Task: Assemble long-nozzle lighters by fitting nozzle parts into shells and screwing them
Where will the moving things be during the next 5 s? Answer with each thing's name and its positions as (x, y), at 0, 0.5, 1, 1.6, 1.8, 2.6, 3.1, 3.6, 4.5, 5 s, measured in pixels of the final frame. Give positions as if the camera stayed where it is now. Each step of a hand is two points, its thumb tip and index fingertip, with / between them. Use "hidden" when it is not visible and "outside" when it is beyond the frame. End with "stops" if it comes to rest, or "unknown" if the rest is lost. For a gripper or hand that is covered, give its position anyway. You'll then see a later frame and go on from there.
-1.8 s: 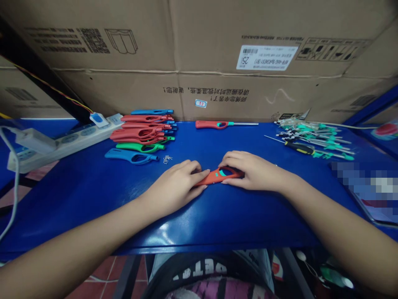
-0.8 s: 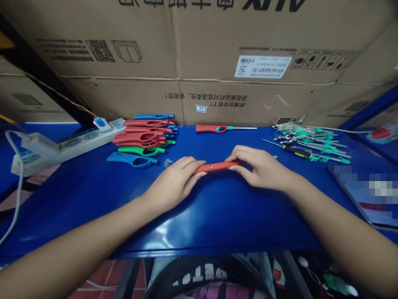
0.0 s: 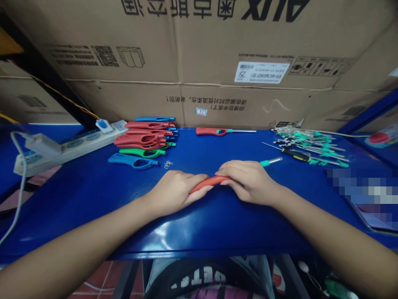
orange-red long-nozzle lighter: (218, 179) (218, 175) (216, 177) (214, 172) (213, 174) (223, 179) (225, 183) (226, 185) (221, 187) (222, 187)
black and yellow screwdriver: (295, 154) (295, 154) (295, 154) (295, 154) (295, 154) (295, 154) (292, 150) (242, 138) (197, 159) (197, 158)
left hand: (209, 189)/(210, 181) (208, 182)/(208, 178) (208, 185)/(211, 178) (204, 180)/(204, 176) (205, 180)/(208, 177) (207, 189)/(214, 174) (206, 190)/(213, 178) (207, 193)/(215, 180) (209, 198)/(215, 186) (210, 198)/(216, 186)
right hand: (223, 181)/(218, 179) (220, 178)/(221, 169) (221, 181)/(223, 178) (228, 173)/(225, 170) (224, 177)/(221, 174) (242, 176)/(245, 173) (296, 158)/(293, 155) (238, 139)/(238, 138) (202, 158)/(202, 156) (204, 157)/(203, 154)

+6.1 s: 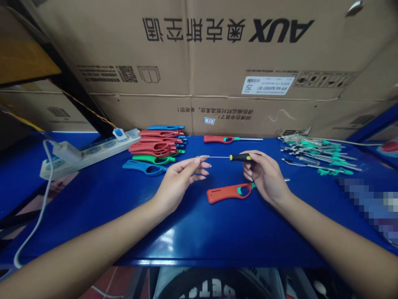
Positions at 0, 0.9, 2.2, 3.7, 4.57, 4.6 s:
black and yellow screwdriver: (240, 157) (265, 157) (253, 162) (238, 174) (237, 181) (237, 181)
small silver screw: (205, 157) (233, 191) (220, 192) hidden hidden hidden
left hand: (204, 159)/(208, 159) (217, 187)/(221, 189) (220, 195)/(221, 196) (216, 204)/(224, 192) (217, 204)/(222, 196) (217, 204)/(222, 196)
right hand: (250, 154)/(243, 155) (273, 139)/(262, 149) (257, 148)/(249, 155) (228, 186)/(243, 155) (231, 190)/(246, 164) (231, 190)/(246, 164)

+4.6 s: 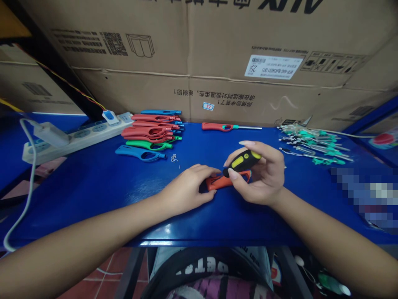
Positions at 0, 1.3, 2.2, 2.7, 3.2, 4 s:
right hand: (229, 175)/(249, 146) (228, 177)/(241, 139) (228, 179)/(239, 141) (231, 176)/(243, 140) (229, 177)/(240, 141) (221, 177)/(227, 141)

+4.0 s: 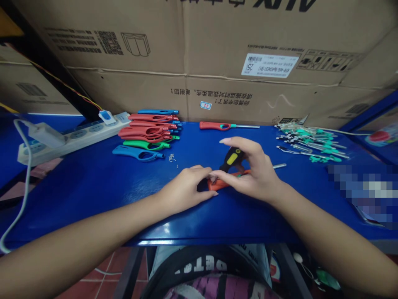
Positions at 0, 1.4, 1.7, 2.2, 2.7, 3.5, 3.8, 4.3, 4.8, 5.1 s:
orange-red long-nozzle lighter: (223, 183) (234, 179) (234, 180) (231, 181) (229, 181) (224, 184) (228, 182) (234, 180) (231, 181) (230, 181)
black and yellow screwdriver: (231, 159) (230, 153) (229, 153) (233, 157) (223, 156) (232, 167) (233, 160) (224, 159) (235, 163) (235, 161)
left hand: (216, 193)/(215, 184) (218, 192)/(224, 181) (219, 192)/(224, 181) (218, 193)/(222, 184) stops
right hand: (217, 176)/(223, 140) (234, 153)/(218, 130) (230, 153)/(217, 130) (223, 165)/(217, 143) (231, 155)/(212, 134) (220, 174)/(213, 152) (224, 166)/(218, 148) (234, 155)/(210, 142) (226, 168)/(221, 149) (226, 168)/(219, 148)

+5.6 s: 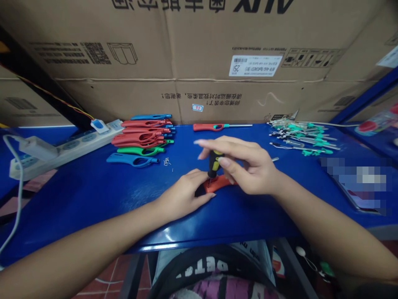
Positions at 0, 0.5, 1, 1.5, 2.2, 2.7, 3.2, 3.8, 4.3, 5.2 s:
orange-red long-nozzle lighter: (223, 181) (222, 183) (215, 185) (216, 148) (213, 131) stops
black and yellow screwdriver: (215, 164) (214, 166) (215, 163) (282, 125) (267, 140) (275, 136) (273, 135) (274, 140) stops
left hand: (215, 194)/(217, 185) (215, 194)/(217, 184) (215, 193)/(215, 187) (194, 154)/(202, 146) (202, 135)/(204, 131) (206, 134)/(208, 129) (207, 133)/(208, 127) (161, 125)/(150, 127) (163, 125)/(156, 126) (237, 181)/(234, 172)
right hand: (221, 161)/(199, 147) (218, 167)/(201, 155) (204, 169)/(201, 151) (272, 121)/(275, 117) (263, 146)/(264, 141) (273, 140)/(272, 136) (268, 137)/(271, 131) (261, 135)/(254, 130) (261, 133)/(255, 131) (241, 178)/(234, 168)

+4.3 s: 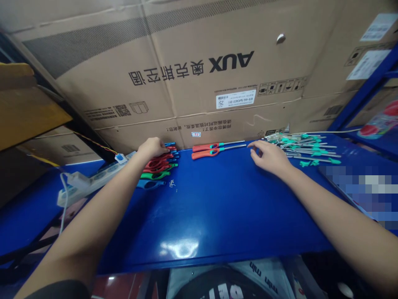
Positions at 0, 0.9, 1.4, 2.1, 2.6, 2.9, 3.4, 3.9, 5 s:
red lighter shell half: hidden (229, 189) (219, 185) (228, 198) (224, 197) (224, 196) stops
red lighter shell half: hidden (203, 177) (218, 182) stops
left hand: (169, 152)/(164, 153) (234, 197)/(231, 188) (210, 188)/(212, 177) (212, 190)/(209, 175) (219, 203)/(222, 186) (216, 201)/(219, 187) (217, 202)/(221, 192) (212, 200)/(218, 192) (213, 199)/(217, 192)
right hand: (253, 150)/(248, 148) (236, 194)/(230, 185) (233, 193)/(236, 186) (237, 187)/(251, 189) (234, 187)/(240, 182) (234, 188)/(232, 185) (277, 144)/(272, 142) (300, 149)/(299, 143) (285, 142)/(282, 141)

